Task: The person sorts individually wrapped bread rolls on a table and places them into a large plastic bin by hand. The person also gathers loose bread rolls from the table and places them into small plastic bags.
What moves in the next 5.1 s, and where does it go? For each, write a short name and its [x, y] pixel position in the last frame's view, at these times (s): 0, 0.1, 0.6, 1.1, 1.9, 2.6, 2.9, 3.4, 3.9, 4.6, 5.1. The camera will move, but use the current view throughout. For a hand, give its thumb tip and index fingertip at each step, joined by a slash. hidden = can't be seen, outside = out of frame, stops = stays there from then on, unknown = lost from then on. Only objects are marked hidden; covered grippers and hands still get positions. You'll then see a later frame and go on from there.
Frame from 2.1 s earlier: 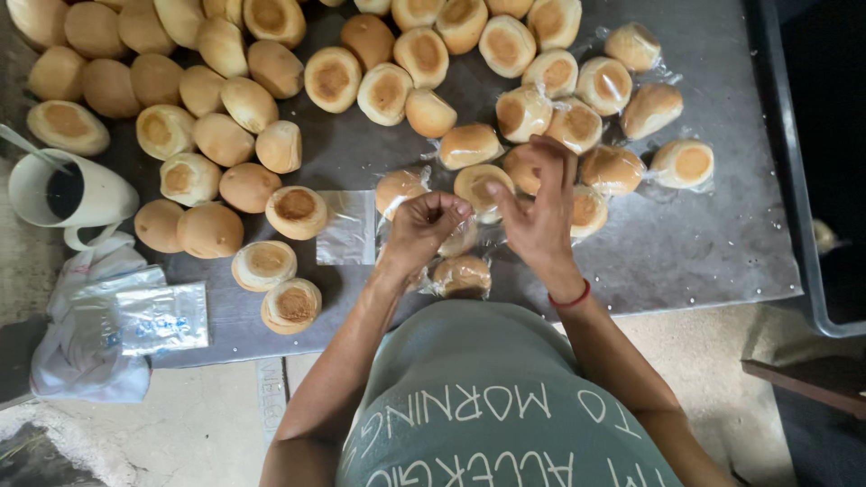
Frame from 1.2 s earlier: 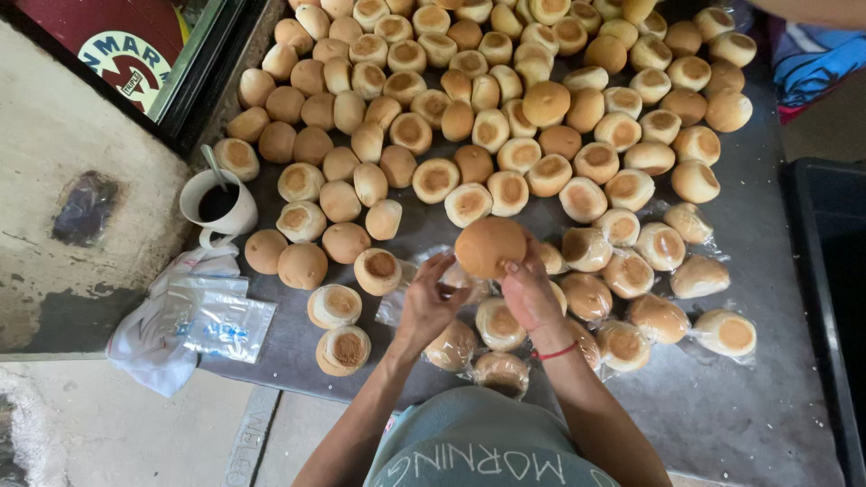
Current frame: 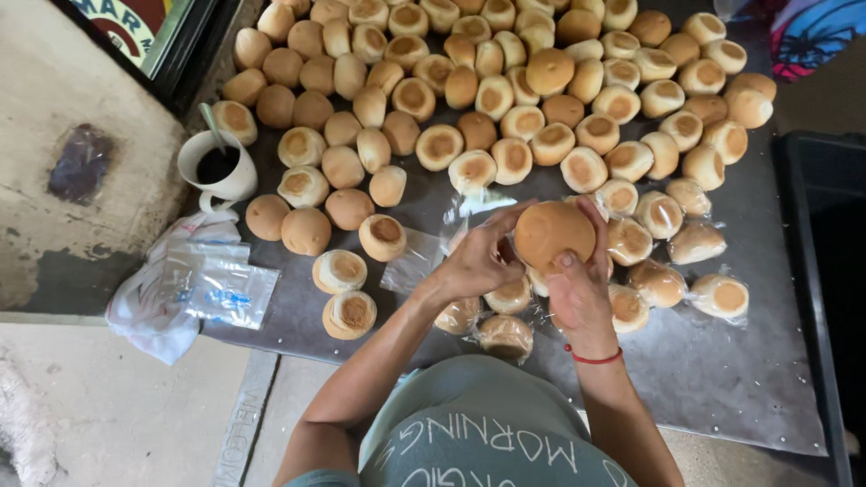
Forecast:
bread roll: [553, 235] [553, 243] [544, 261] [535, 277] [556, 287] [597, 287] [665, 301] outside outside hidden hidden
small clear plastic bag: [476, 216] [504, 247] [525, 253] [544, 258] [561, 274] [608, 278] [671, 296] outside outside hidden hidden
wrapped bread roll: [695, 243] [695, 243] [695, 243] [695, 243] [695, 243] [695, 243] [695, 243] [695, 243] [695, 243] [695, 243] [685, 263]
wrapped bread roll: [656, 283] [656, 283] [656, 283] [656, 283] [656, 283] [656, 283] [656, 283] [656, 283] [664, 269] outside [842, 251]
wrapped bread roll: [625, 307] [625, 307] [625, 307] [625, 307] [625, 307] [625, 307] [625, 307] [625, 307] [625, 307] outside [857, 324]
wrapped bread roll: [586, 313] [586, 313] [586, 313] [586, 313] [586, 313] [586, 313] [586, 313] [564, 298] [557, 295] outside [839, 350]
left hand: [512, 274]/[529, 208] [517, 273]/[529, 207] [501, 256]/[514, 210] [527, 231]/[530, 226] [533, 268]/[525, 275] [560, 266]/[556, 266] [610, 264]/[606, 259] [575, 322]/[615, 284] [569, 292]/[564, 285] outside [628, 266]/[604, 204]
right hand: [557, 259]/[577, 207] [559, 264]/[585, 212] [517, 275]/[516, 233] [559, 239]/[554, 249] [547, 249]/[538, 243] [573, 276]/[577, 266] [677, 314]/[676, 306] [679, 300]/[710, 263] [685, 281]/[669, 261] outside [668, 235]/[691, 203]

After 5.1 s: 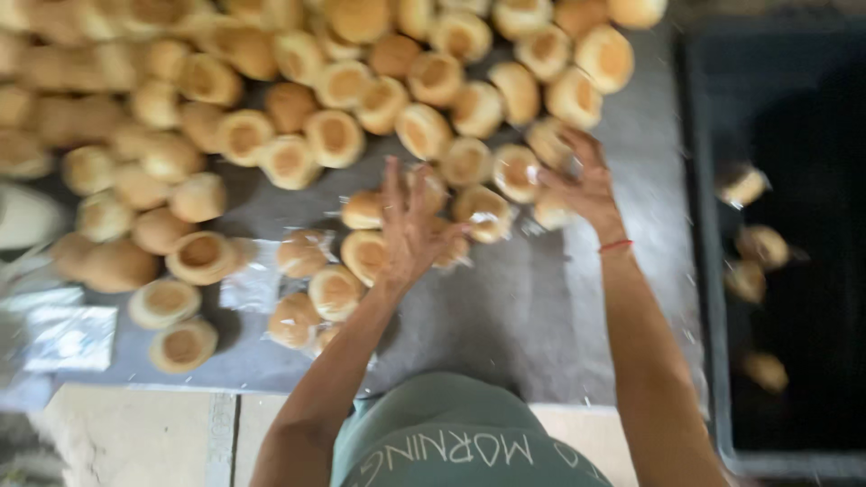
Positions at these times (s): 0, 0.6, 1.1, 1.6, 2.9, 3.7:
wrapped bread roll: [549, 141] [540, 164] [636, 208] hidden hidden hidden
wrapped bread roll: [553, 207] [528, 234] [620, 280] hidden hidden hidden
wrapped bread roll: [517, 172] [509, 194] [581, 234] hidden hidden hidden
wrapped bread roll: [426, 189] [441, 199] [527, 223] hidden hidden hidden
wrapped bread roll: [482, 214] [493, 234] [562, 285] hidden hidden hidden
wrapped bread roll: [303, 253] [303, 253] [303, 253] [303, 253] hidden outside
wrapped bread roll: [337, 292] [337, 292] [337, 292] [337, 292] [283, 252] outside
wrapped bread roll: [294, 321] [294, 321] [294, 321] [294, 321] [277, 299] [833, 305]
left hand: [471, 229]/[419, 166] [478, 269]/[465, 200] [572, 297]/[576, 241] [675, 359]/[701, 294] [322, 314]/[294, 304] [770, 354]/[792, 289]
right hand: [538, 174]/[565, 128] [547, 173]/[529, 163] [673, 222]/[630, 194] unknown

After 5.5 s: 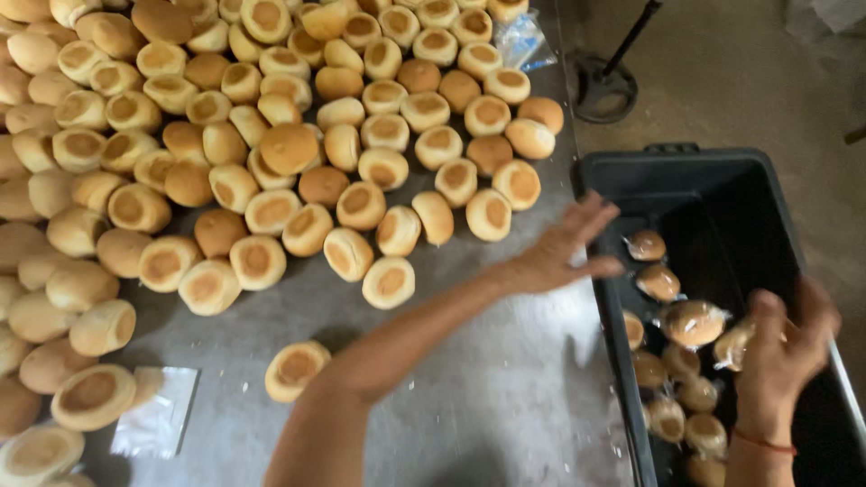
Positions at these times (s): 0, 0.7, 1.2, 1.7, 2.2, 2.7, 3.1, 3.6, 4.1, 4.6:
bread roll: hidden hidden [527, 142] [498, 122] [402, 200] [25, 434] stops
bread roll: hidden hidden [504, 178] [494, 175] [433, 233] [249, 362] stops
bread roll: hidden hidden [301, 162] [354, 217] [350, 302] [328, 296] stops
bread roll: hidden hidden [347, 168] [393, 222] [364, 262] [332, 268] stops
small clear plastic bag: [154, 411] [154, 411] [154, 411] [154, 411] [154, 411] [119, 418] [191, 397] [294, 417] [191, 433] [225, 450]
left hand: [603, 266]/[603, 208] [350, 90]/[332, 58] [324, 179]/[307, 141] [372, 241]/[367, 201] [385, 276]/[367, 232] [72, 464]/[53, 449] [145, 404]/[143, 400] [244, 435]/[238, 409] outside outside
right hand: [758, 299]/[802, 287] [460, 67]/[483, 30] [377, 168]/[402, 138] [517, 157]/[542, 120] [480, 208]/[498, 174] [447, 261]/[461, 237] [382, 396]/[392, 372] [262, 426]/[273, 410] [152, 407]/[156, 353] [26, 429]/[12, 397]

